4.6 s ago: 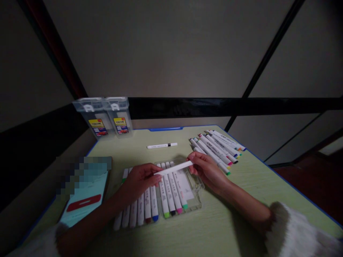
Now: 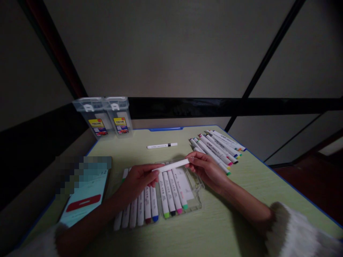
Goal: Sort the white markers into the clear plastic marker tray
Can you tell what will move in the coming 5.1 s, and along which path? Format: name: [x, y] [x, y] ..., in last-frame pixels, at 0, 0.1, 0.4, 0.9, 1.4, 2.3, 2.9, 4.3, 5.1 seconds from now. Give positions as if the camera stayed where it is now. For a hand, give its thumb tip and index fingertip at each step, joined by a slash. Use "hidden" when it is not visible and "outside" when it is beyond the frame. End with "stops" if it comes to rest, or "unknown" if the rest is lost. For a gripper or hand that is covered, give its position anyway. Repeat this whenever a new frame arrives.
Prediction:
left hand: [160, 172]/[167, 169] [160, 172]/[167, 169] [159, 170]/[166, 168] [159, 169]/[165, 167] [159, 172]/[165, 170] [158, 168]/[160, 175] stops
right hand: [188, 159]/[188, 160] [188, 159]/[187, 160] [188, 160]/[187, 160] [188, 159]/[187, 161] [187, 159]/[187, 162] [186, 161]/[184, 160] [186, 159]/[187, 163] [187, 157]/[195, 172] [187, 157]/[193, 174]

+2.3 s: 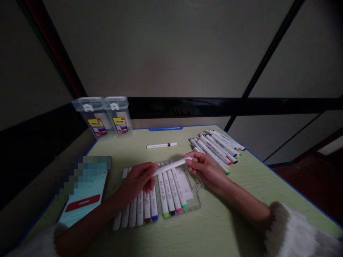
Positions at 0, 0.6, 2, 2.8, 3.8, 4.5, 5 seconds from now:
left hand: [158, 168]/[160, 175] [160, 169]/[161, 176] [160, 171]/[161, 176] [161, 176]/[162, 176] [161, 177]/[161, 176] [160, 173]/[159, 181] [159, 171]/[156, 186]
right hand: [186, 161]/[184, 159] [186, 159]/[187, 163] [186, 157]/[195, 171] [187, 156]/[192, 173] [184, 162]/[183, 160] stops

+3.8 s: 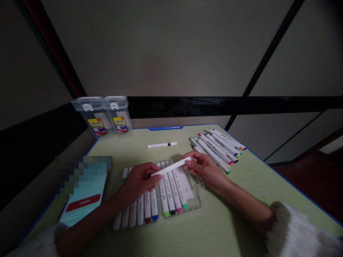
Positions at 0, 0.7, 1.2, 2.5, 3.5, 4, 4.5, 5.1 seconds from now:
left hand: [161, 176]/[161, 176] [160, 173]/[158, 181] [159, 171]/[156, 186] [160, 174]/[161, 177] [161, 173]/[157, 186] [159, 171]/[159, 185] stops
right hand: [184, 161]/[183, 159] [185, 162]/[184, 160] [184, 161]/[183, 160] [185, 160]/[188, 165] [185, 159]/[189, 165] [184, 160]/[188, 165] stops

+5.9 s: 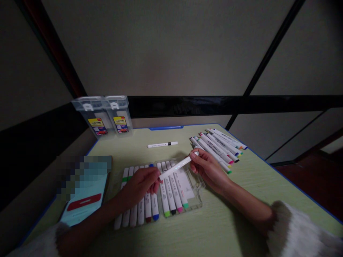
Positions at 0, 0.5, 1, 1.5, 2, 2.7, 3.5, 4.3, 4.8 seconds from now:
all-white marker: [178, 166] [184, 172] [184, 179] [185, 182] [188, 176] [188, 183] [185, 184] stops
left hand: [161, 172]/[157, 188] [161, 174]/[162, 185] [162, 178]/[159, 189] stops
right hand: [190, 154]/[192, 159] [190, 153]/[192, 159] [186, 158]/[185, 161] [184, 160]/[182, 161] [189, 154]/[186, 152] [184, 163]/[179, 156] [178, 177]/[175, 155] [178, 177]/[175, 159] [179, 174]/[175, 161]

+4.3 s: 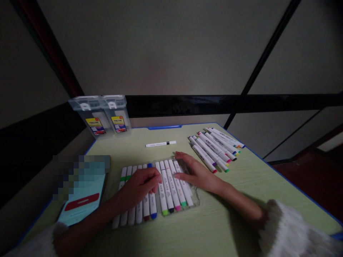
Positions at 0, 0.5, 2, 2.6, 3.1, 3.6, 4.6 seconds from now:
white marker with black band: [161, 144] [161, 144] [161, 148] [164, 145] [169, 151] [168, 162] [171, 165]
left hand: [160, 178]/[157, 188] [160, 177]/[157, 189] [160, 179]/[157, 188] [160, 178]/[158, 185] [159, 173]/[158, 169] [154, 164]/[155, 167] [160, 172]/[159, 173]
right hand: [176, 176]/[173, 158] [176, 173]/[173, 160] [172, 150]/[174, 151] [179, 145]/[182, 148] [187, 153]/[190, 158] [184, 152]/[185, 159] [186, 150]/[188, 159]

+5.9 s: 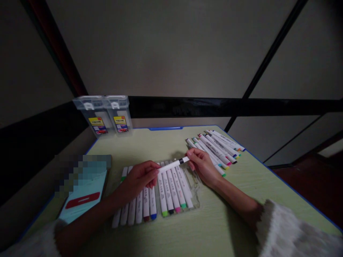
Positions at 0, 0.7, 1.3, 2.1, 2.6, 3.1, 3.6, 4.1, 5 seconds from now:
right hand: [187, 152]/[188, 159] [186, 154]/[188, 158] [185, 156]/[186, 158] [184, 156]/[186, 160] [184, 157]/[186, 160] [184, 156]/[186, 160] [183, 157]/[185, 161] [182, 159]/[185, 162] [182, 160]/[184, 163]

